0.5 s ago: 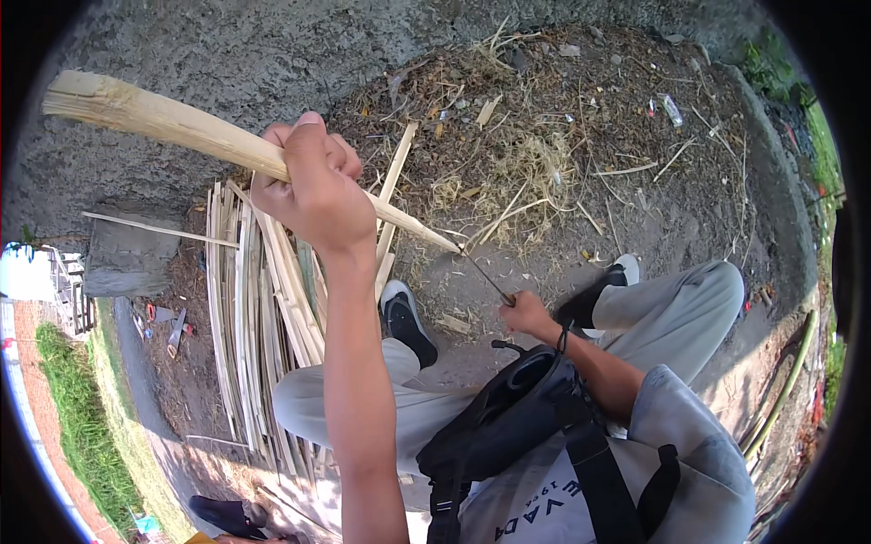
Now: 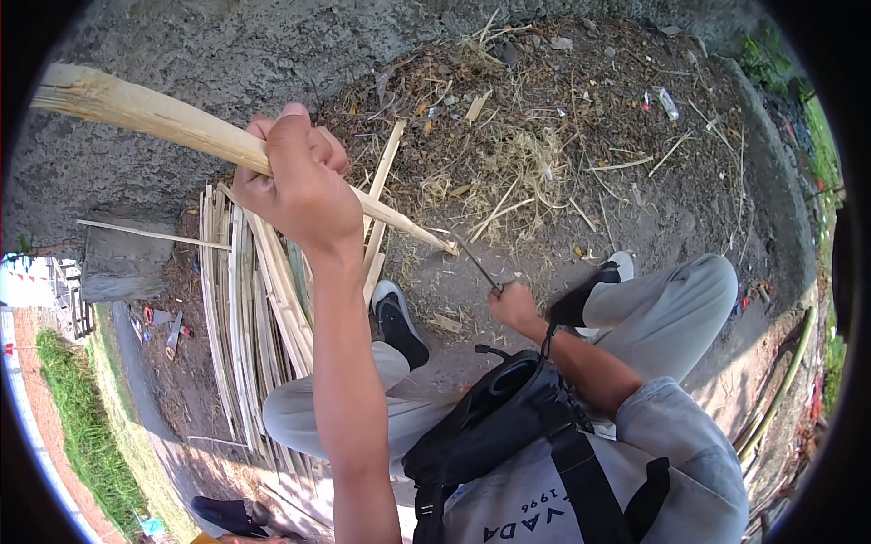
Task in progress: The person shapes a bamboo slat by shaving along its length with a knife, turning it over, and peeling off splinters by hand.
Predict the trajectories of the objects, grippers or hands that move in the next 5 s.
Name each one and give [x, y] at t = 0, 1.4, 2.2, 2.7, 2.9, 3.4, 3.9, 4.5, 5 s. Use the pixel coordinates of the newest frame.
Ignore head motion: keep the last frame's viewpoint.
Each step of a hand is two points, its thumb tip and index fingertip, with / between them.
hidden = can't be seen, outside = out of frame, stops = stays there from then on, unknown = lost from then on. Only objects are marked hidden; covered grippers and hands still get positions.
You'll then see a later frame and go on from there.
long pale bamboo slat: [357, 199] [337, 235] [326, 237] [338, 246] [343, 252] [343, 271] [331, 293] [340, 305] [334, 299]
dark-bladed knife: [479, 267] [470, 277] [465, 238] [478, 264] [471, 269] [460, 276] [461, 277] [475, 280] [471, 283]
left hand: [297, 101]/[297, 159] [248, 164]/[256, 205] [227, 171]/[237, 216] [232, 188]/[240, 232] [225, 198]/[236, 239] [188, 263]/[204, 290] [182, 304]/[202, 331] [201, 325]/[215, 346] [196, 311]/[218, 337]
right hand: [490, 282]/[500, 292] [482, 305]/[493, 311] [470, 248]/[463, 264] [480, 271]/[491, 296] [476, 273]/[484, 295] [468, 295]/[479, 314] [475, 295]/[487, 315] [489, 300]/[501, 314] [481, 295]/[488, 316]

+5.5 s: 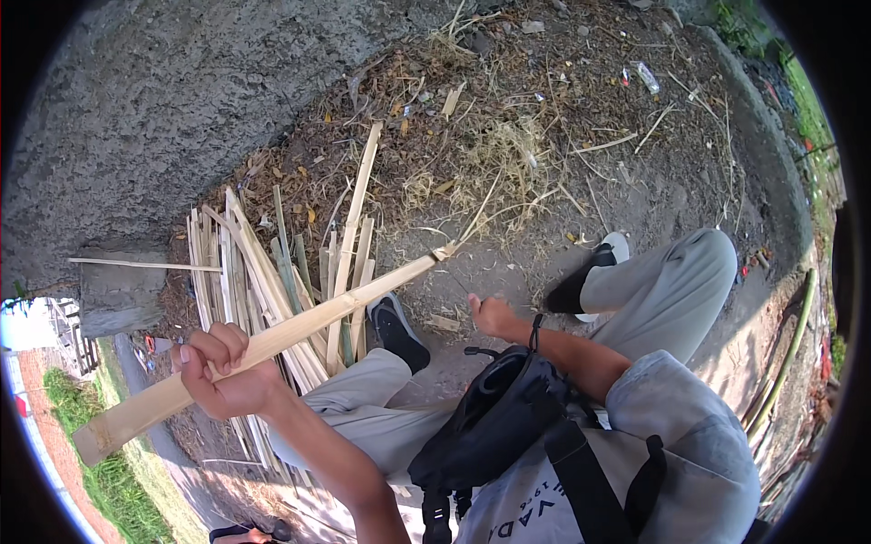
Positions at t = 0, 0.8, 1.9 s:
right hand: [472, 289]/[483, 312] [480, 291]/[492, 315] [486, 288]/[499, 300]

